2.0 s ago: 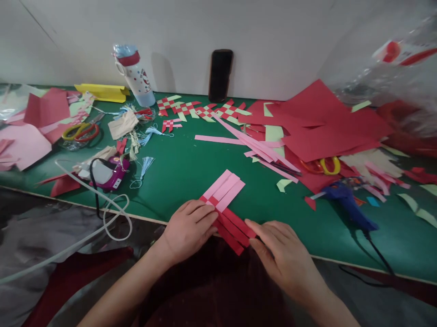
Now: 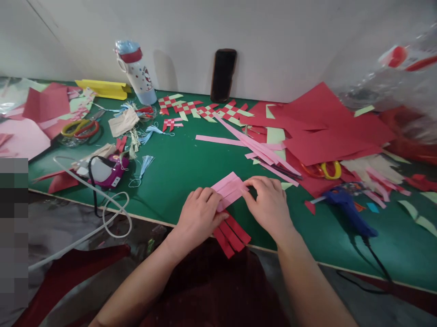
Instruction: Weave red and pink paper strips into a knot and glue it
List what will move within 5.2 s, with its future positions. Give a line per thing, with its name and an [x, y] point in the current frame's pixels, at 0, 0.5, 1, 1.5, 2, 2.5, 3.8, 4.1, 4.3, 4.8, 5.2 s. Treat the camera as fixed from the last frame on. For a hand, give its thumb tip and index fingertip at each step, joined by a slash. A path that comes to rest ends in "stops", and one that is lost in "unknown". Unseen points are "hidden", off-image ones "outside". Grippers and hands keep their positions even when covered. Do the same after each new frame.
blue hot glue gun: [345, 204] [345, 204] [345, 204] [343, 203] [348, 204] [358, 216] [261, 217] [264, 217] [268, 214] [365, 201] [350, 209]
left hand: [225, 213]/[220, 204] [220, 208]/[218, 202] [216, 204]/[221, 205] [216, 205]/[220, 208] [214, 206]/[219, 210] [213, 204]/[217, 209] [212, 204]/[217, 210] [212, 204]/[216, 210] [212, 204]/[216, 210] [211, 207]/[214, 207] [213, 209]/[214, 211]
right hand: [244, 189]/[244, 189] [245, 191]/[244, 191] [240, 211]/[235, 210] [343, 211]/[357, 205] [352, 216]/[359, 205] [333, 225]/[316, 227] [259, 223]/[251, 220] [264, 224]/[256, 227] [269, 216]/[260, 221] [348, 210]/[336, 192] [341, 215]/[359, 194]

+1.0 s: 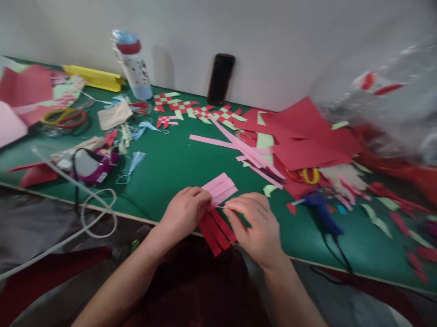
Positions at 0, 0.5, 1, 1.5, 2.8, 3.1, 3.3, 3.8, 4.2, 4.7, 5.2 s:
blue hot glue gun: [319, 207] [319, 206] [323, 206] [331, 217] [248, 216] [252, 216] [255, 214] [337, 203] [325, 210] [321, 215] [321, 215]
left hand: [207, 202]/[212, 204] [207, 204]/[211, 207] [205, 205]/[209, 209] [204, 203]/[208, 208] [203, 203]/[208, 208] [203, 203]/[207, 208] [203, 203]/[207, 209] [202, 205]/[205, 206] stops
right hand: [231, 210]/[226, 208] [319, 213]/[331, 208] [326, 217]/[333, 208] [311, 224]/[296, 226] [247, 221]/[239, 219] [251, 222]/[244, 225] [257, 215]/[248, 220] [324, 211]/[315, 195] [318, 216]/[333, 198] [226, 224]/[220, 208] [213, 219]/[210, 208]

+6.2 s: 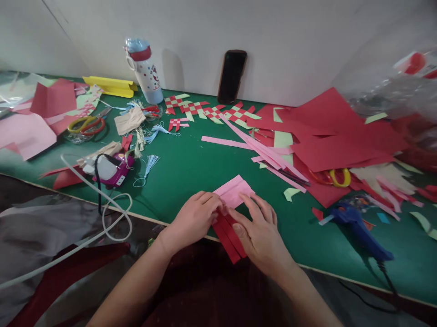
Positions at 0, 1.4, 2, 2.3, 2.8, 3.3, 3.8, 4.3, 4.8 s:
red and pink woven paper strips: [227, 209] [229, 213] [227, 216] stops
left hand: [213, 211]/[220, 214] [227, 249]/[227, 213] [221, 237]/[221, 209] [222, 238]/[225, 213] [223, 240]/[226, 212] [221, 233]/[223, 213] [218, 206]/[222, 207] [215, 202]/[220, 197] [216, 200]/[220, 196]
right hand: [238, 222]/[229, 208] [242, 216]/[236, 203] [255, 196]/[252, 186] [254, 195]/[251, 190] [252, 210]/[246, 209] [251, 214]/[245, 214] [259, 202]/[257, 192] [235, 206]/[230, 195] [250, 203]/[245, 189]

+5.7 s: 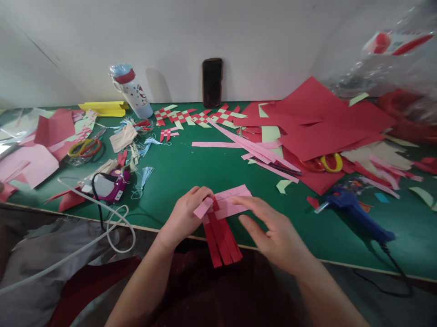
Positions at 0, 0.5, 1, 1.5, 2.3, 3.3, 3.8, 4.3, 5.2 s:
blue hot glue gun: [353, 208] [354, 211] [366, 207] [341, 215] [254, 205] [257, 206] [268, 203] [377, 203] [377, 215]
red and pink woven paper strips: [219, 216] [220, 218] [218, 217] [217, 214] [210, 214] [211, 214] [212, 215] [218, 216] [219, 217]
left hand: [209, 203]/[215, 203] [207, 212]/[214, 205] [206, 209]/[214, 204] [206, 208]/[211, 204] [203, 202]/[208, 204] [204, 200]/[207, 205] [205, 201]/[208, 200] [204, 202]/[214, 200] [205, 205]/[211, 198]
right hand: [247, 215]/[234, 197] [351, 221]/[370, 207] [375, 226]/[385, 196] [326, 226]/[312, 229] [241, 211]/[243, 216] [242, 213]/[245, 217] [250, 209]/[250, 215] [340, 210]/[347, 187] [361, 219]/[365, 188]

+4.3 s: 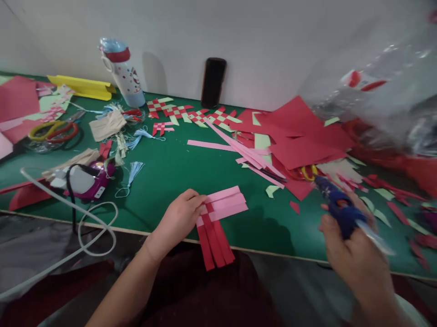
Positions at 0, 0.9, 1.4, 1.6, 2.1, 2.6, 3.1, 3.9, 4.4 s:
blue hot glue gun: [343, 209] [340, 218] [344, 224] stops
red and pink woven paper strips: [213, 218] [213, 218] [210, 220] [213, 217] [212, 217] [213, 217] [213, 219] [217, 224] [219, 204]
left hand: [199, 203]/[209, 201] [200, 206]/[206, 199] [196, 206]/[204, 201] [198, 206]/[204, 202] [198, 206]/[204, 203] [199, 206]/[204, 203] [200, 205]/[205, 207] [202, 241]/[207, 216] [209, 209]/[214, 205]
right hand: [321, 214]/[326, 195] [336, 223]/[340, 197] [208, 213]/[205, 198] [222, 209]/[220, 194] [216, 220]/[213, 206] [215, 232]/[210, 216] [240, 226]/[232, 210] [241, 251]/[226, 246] [269, 228]/[281, 205]

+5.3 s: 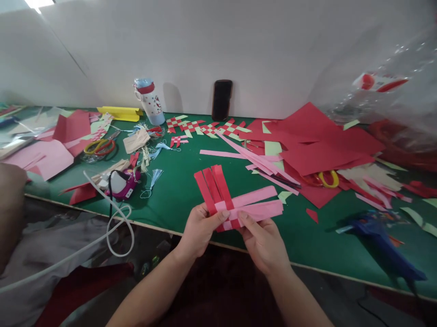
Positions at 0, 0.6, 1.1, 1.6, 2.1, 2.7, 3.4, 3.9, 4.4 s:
red and pink woven paper strips: [229, 207] [226, 207] [229, 223] [226, 223] [224, 216] [225, 215] [222, 212] [217, 210] [215, 210]
left hand: [231, 211]/[232, 205] [217, 201]/[223, 200] [228, 217]/[231, 218] [231, 220]/[223, 208] [202, 205]/[207, 194] [220, 246]/[223, 224] [208, 241]/[212, 225] stops
right hand: [242, 211]/[240, 206] [260, 211]/[256, 197] [240, 220]/[235, 218] [232, 222]/[230, 227] [249, 210]/[242, 205] [239, 240]/[235, 223] [232, 222]/[226, 207] [222, 218]/[216, 208] [217, 208]/[212, 199]

